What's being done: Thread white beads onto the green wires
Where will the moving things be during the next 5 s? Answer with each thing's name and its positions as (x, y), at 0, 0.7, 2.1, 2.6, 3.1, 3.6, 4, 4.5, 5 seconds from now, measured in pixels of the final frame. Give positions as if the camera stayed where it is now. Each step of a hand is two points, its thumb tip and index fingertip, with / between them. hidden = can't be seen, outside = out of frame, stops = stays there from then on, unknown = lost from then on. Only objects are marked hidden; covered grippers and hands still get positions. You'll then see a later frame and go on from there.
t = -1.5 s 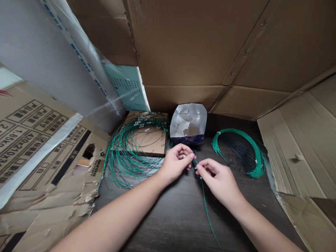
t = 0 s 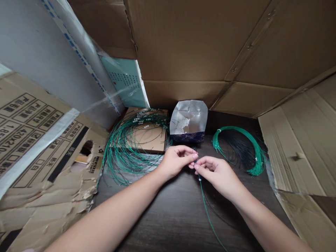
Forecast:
green wire strand with a white bead: (203, 197) (202, 196) (196, 191) (194, 189) (195, 186) (195, 187) stops
right hand: (193, 167)/(194, 169) (193, 168)/(194, 172) (189, 118)/(186, 118) (202, 151)/(199, 152) stops

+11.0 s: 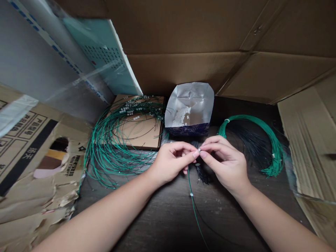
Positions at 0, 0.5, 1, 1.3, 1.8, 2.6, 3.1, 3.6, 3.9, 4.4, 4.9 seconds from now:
right hand: (200, 152)/(199, 151) (199, 152)/(199, 153) (201, 155)/(199, 155) (201, 155)/(200, 156) (202, 155)/(201, 156) (204, 158)/(202, 161) (205, 157)/(203, 159) (205, 157)/(204, 159) (205, 156)/(204, 159) (205, 157)/(204, 160) (205, 155)/(203, 157)

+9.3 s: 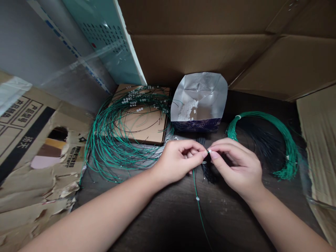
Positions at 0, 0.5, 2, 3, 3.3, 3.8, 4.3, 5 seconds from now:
left hand: (209, 155)/(208, 158) (211, 155)/(206, 156) (210, 154)/(204, 155) (207, 156)/(209, 155) (207, 157)/(205, 156) (214, 152)/(202, 147) (208, 152)/(201, 151) (208, 152)/(206, 152)

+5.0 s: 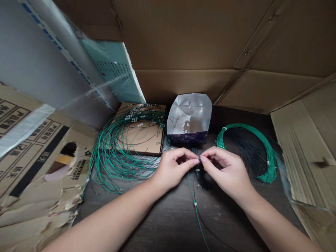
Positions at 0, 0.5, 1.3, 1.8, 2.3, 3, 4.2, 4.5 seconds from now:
green wire strand with a white bead: (195, 204) (195, 204) (206, 200) (201, 194) (201, 193) (201, 197) stops
small white bead: (200, 160) (200, 161) (199, 168) (196, 157) (195, 156) (196, 158) stops
left hand: (200, 161)/(199, 161) (200, 162)/(200, 163) (203, 168)/(200, 167) (202, 159)/(194, 158) (198, 155)/(194, 156) (200, 157)/(193, 157) (200, 161)/(195, 159) (201, 161)/(197, 160)
right hand: (201, 158)/(201, 162) (203, 160)/(201, 165) (211, 149)/(211, 151) (201, 158)/(199, 161) (201, 158)/(197, 159) (200, 161)/(200, 167) stops

